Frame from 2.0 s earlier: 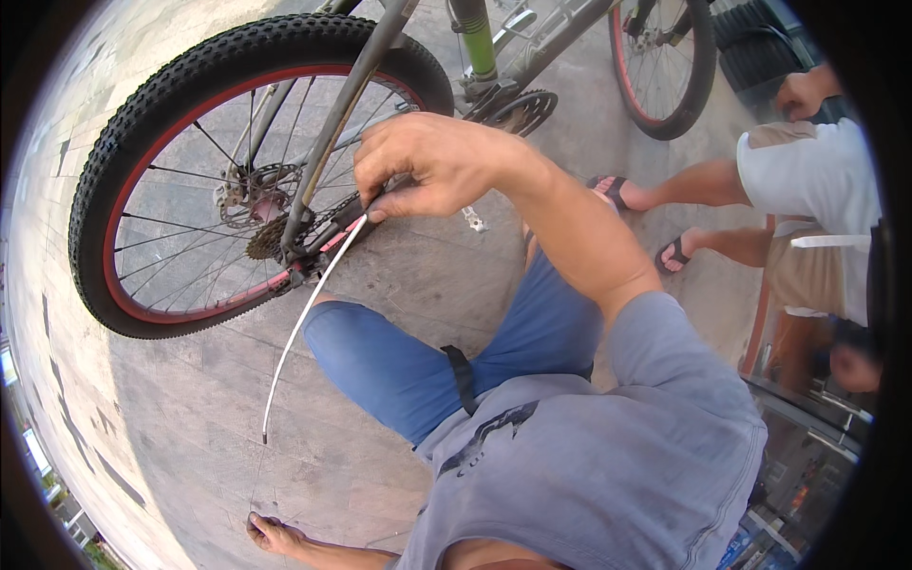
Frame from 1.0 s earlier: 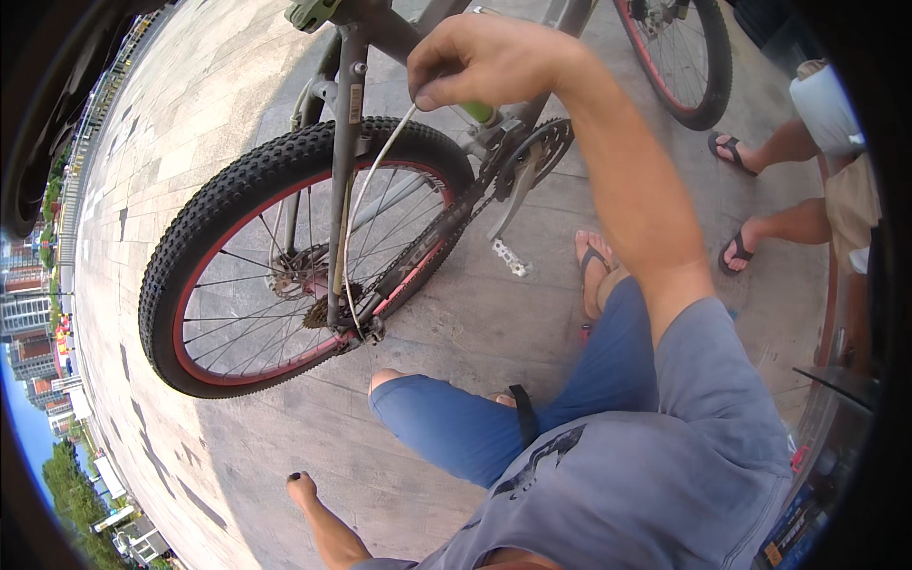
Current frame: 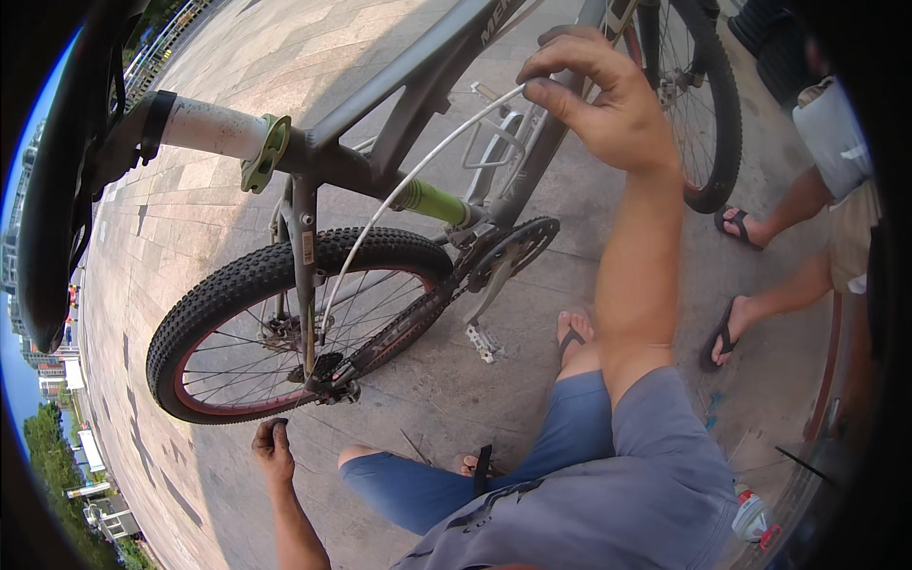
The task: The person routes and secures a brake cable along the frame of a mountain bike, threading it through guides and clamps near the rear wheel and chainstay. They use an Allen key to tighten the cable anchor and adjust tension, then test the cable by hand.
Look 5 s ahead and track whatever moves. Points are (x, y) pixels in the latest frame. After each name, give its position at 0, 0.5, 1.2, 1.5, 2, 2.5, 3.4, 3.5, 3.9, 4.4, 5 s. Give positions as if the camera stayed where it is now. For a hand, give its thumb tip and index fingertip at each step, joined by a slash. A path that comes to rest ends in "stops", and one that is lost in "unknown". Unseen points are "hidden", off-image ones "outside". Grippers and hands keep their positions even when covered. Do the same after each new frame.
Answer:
white cable housing with inner wire: (400, 187) (439, 151) (489, 117) (476, 92) (413, 127) (409, 129) (438, 89) (443, 82) (436, 71) (411, 93) (426, 96)
left hand: (279, 425)/(284, 425) (292, 404)/(295, 407) (301, 424)/(303, 436) (300, 421)/(301, 436) (281, 444)/(285, 455) (322, 474)/(322, 482) (292, 409)/(293, 427) (292, 405)/(294, 421) (295, 403)/(295, 414) (293, 411)/(294, 423) (289, 407)/(292, 421)
right hand: (534, 97)/(530, 74) (583, 48)/(584, 30) (437, 159)/(417, 161) (441, 119)/(425, 114) (391, 149)/(384, 140) (375, 163)/(369, 160) (334, 236)/(336, 234) (334, 246)/(334, 242) (327, 241)/(330, 243) (390, 123)/(388, 130) (400, 128)/(401, 141)

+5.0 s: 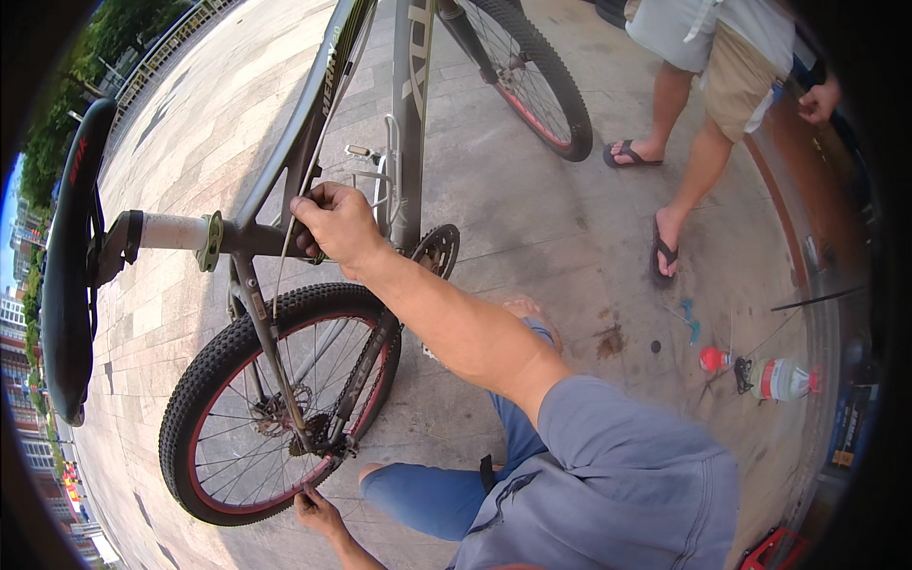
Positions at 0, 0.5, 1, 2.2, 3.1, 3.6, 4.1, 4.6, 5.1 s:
white cable housing with inner wire: (308, 174) (283, 175) (276, 198) (303, 205) (274, 225) (249, 256) (256, 254) (265, 200) (298, 223)
right hand: (293, 202)/(298, 211) (278, 211)/(285, 227) (267, 237)/(271, 251) (304, 199)/(311, 213) (298, 202)/(306, 189) (298, 209)/(306, 199) (301, 206)/(304, 201) (315, 146)/(316, 138) (342, 130)/(336, 136)

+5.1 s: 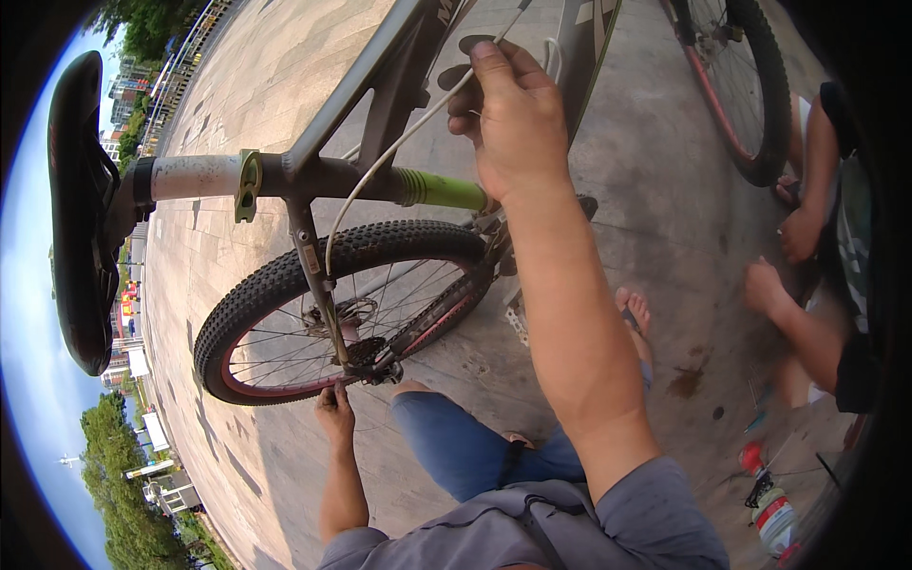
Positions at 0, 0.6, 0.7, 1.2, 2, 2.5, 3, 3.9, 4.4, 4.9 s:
white cable housing with inner wire: (406, 135) (410, 125) (408, 130) (515, 159) (460, 147) (456, 156) (456, 151) (425, 233) (419, 260) (426, 244)
left hand: (339, 383)/(341, 398) (352, 389)/(352, 374) (350, 381)/(351, 371) (402, 415)/(400, 414) (398, 419)/(398, 416) (396, 418)/(395, 416) (394, 415)/(393, 412) (376, 414)/(376, 418) (366, 403)/(368, 406) (378, 411)/(378, 415)
right hand: (477, 44)/(467, 50) (474, 50)/(481, 57) (478, 51)/(473, 55) (519, 26)/(495, 39) (443, 56)/(427, 59) (422, 61)/(424, 56) (431, 50)/(426, 54) (431, 143)/(430, 142) (420, 145)/(421, 136) (423, 134)/(421, 132)

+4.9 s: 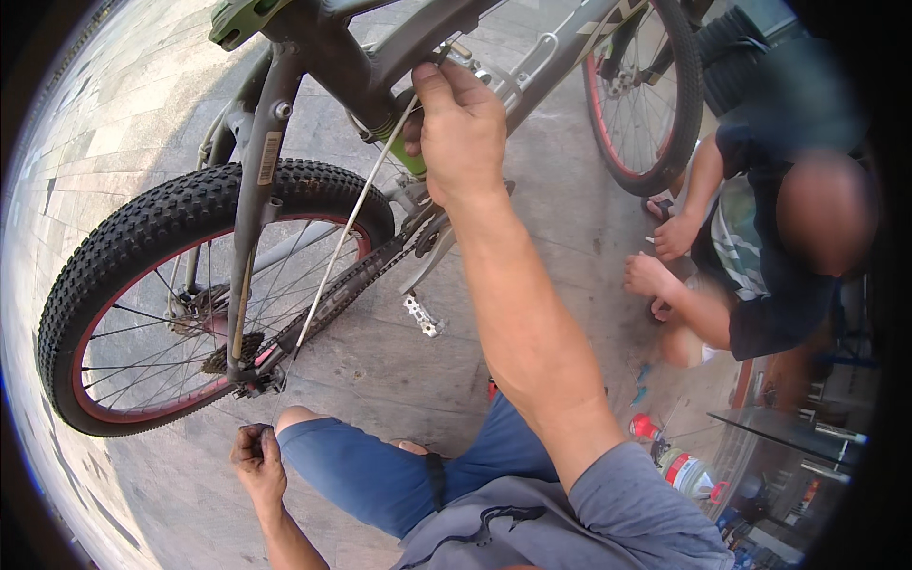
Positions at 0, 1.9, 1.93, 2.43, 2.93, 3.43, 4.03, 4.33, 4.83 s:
white cable housing with inner wire: (361, 199) (315, 202) (314, 203) (298, 182) (288, 170) (281, 182) (301, 184) (293, 183) (295, 168)
left hand: (267, 430)/(268, 434) (250, 429)/(249, 432) (252, 429)/(251, 432) (261, 391)/(261, 394) (284, 372)/(278, 358) (266, 357)/(279, 339) (283, 341)/(273, 328) (266, 337)/(260, 332) (271, 339)/(267, 339)
right hand: (421, 66)/(407, 68) (296, 223)/(303, 230) (294, 223)/(300, 228) (275, 234)/(277, 227) (278, 237)/(286, 223) (275, 240)/(282, 224) (283, 234)/(283, 220) (282, 232)/(279, 227) (294, 205)/(280, 224)

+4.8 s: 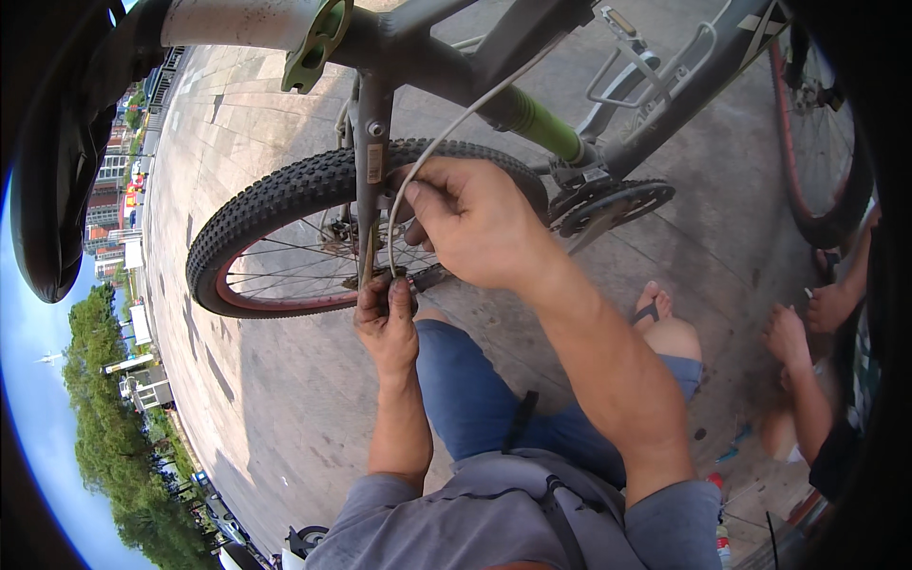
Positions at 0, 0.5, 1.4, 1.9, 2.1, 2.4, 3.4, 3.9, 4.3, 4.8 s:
white cable housing with inner wire: (435, 142) (428, 150) (446, 172) (449, 195) (445, 202) (433, 187) (458, 189) (438, 204) (444, 218) (429, 210)
left hand: (399, 282)/(397, 280) (397, 280)/(390, 276) (399, 277)/(398, 272) (394, 278)/(388, 273) (394, 283)/(389, 278) (390, 280)/(389, 277) (415, 282)/(408, 274) (407, 283)/(398, 274) (420, 280)/(411, 265) (434, 263)/(422, 251)
right hand: (415, 191)/(405, 202) (412, 190)/(403, 180) (423, 201)/(410, 193) (418, 205)/(403, 194) (415, 208)/(400, 198) (411, 199)/(400, 190) (421, 239)/(408, 193) (415, 214)/(414, 193) (463, 204)/(457, 183) (448, 171)/(438, 147)

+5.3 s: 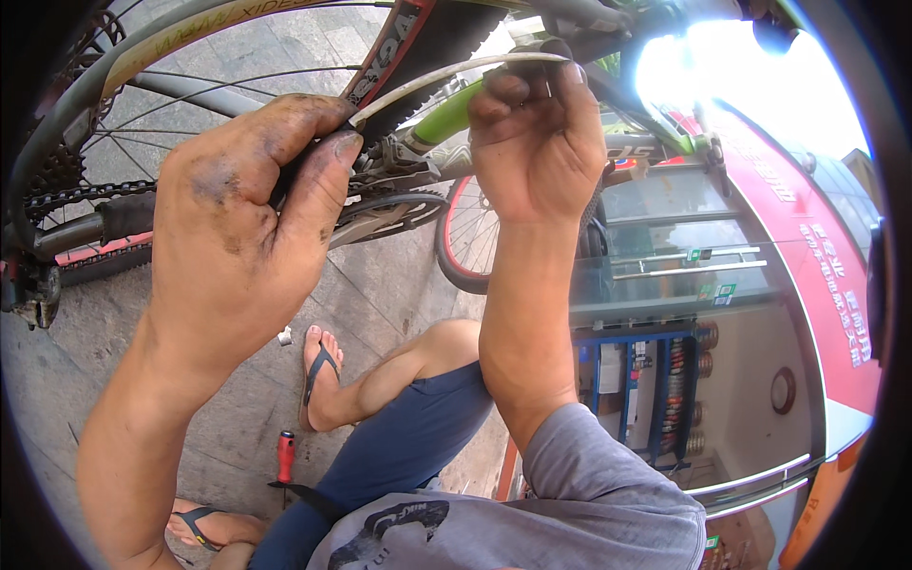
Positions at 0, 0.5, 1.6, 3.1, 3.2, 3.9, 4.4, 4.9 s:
white cable housing with inner wire: (477, 63) (480, 91) (494, 42) outside outside (485, 7) (485, 15) (443, 40)
left hand: (343, 147)/(340, 117) (351, 199)/(352, 156) (289, 169)/(286, 145) (275, 107)/(273, 89) (284, 111)/(281, 92) (249, 149)/(238, 124) (232, 128)/(220, 100) (109, 121)/(101, 98)
right hand: (580, 76)/(559, 54) (563, 87)/(546, 59) (509, 44)/(491, 35) (552, 34)/(530, 18) (554, 29)/(534, 15) (564, 37)/(555, 21) (490, 76)/(543, 48) (432, 63)/(481, 45)

